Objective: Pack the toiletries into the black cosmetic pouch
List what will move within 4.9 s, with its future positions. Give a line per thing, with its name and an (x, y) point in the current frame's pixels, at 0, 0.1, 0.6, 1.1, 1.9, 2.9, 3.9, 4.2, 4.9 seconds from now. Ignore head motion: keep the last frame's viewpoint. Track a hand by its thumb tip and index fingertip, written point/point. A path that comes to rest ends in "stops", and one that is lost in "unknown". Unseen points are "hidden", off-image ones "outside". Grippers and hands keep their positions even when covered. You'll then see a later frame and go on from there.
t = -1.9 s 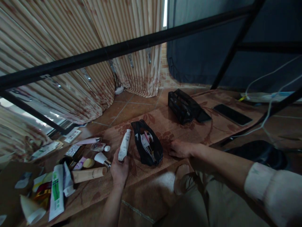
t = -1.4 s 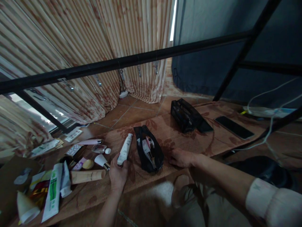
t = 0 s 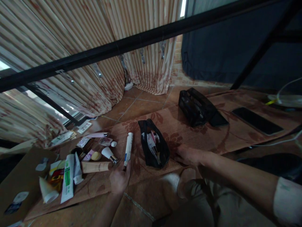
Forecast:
left hand: (129, 163)/(128, 164) (130, 163)/(128, 167) (126, 163)/(127, 171) (125, 163)/(126, 168) (124, 163)/(122, 160) (126, 163)/(122, 160) (127, 163)/(121, 158) stops
right hand: (175, 159)/(176, 159) (176, 159)/(176, 159) (171, 164)/(172, 166) stops

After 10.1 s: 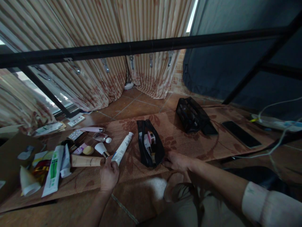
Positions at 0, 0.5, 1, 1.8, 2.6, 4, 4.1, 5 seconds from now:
left hand: (112, 162)/(114, 156) (116, 160)/(114, 157) (119, 161)/(114, 154) stops

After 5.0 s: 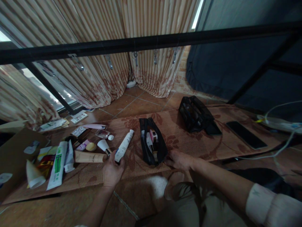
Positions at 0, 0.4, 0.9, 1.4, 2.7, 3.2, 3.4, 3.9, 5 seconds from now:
white tube with blue end: (124, 146) (124, 146) (124, 144) (125, 144) (120, 146) (116, 147) stops
left hand: (121, 158)/(117, 151) (121, 158)/(117, 151) (116, 160)/(117, 159) (123, 157)/(118, 152) (125, 159)/(119, 158) stops

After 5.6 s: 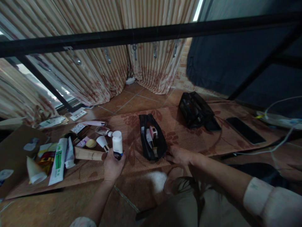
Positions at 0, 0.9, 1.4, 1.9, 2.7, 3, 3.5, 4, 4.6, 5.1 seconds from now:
white tube with blue end: (118, 144) (118, 143) (118, 143) (117, 143) (118, 144) (117, 143) (116, 142) (113, 142) (113, 142) (108, 144)

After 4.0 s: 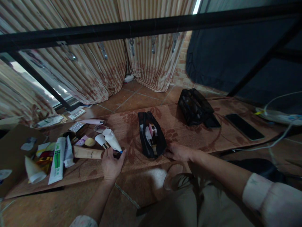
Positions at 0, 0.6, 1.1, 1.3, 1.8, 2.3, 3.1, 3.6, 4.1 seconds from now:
white tube with blue end: (112, 141) (112, 141) (107, 143) (107, 143) (111, 146) (113, 150) (111, 149) (111, 148) (114, 145)

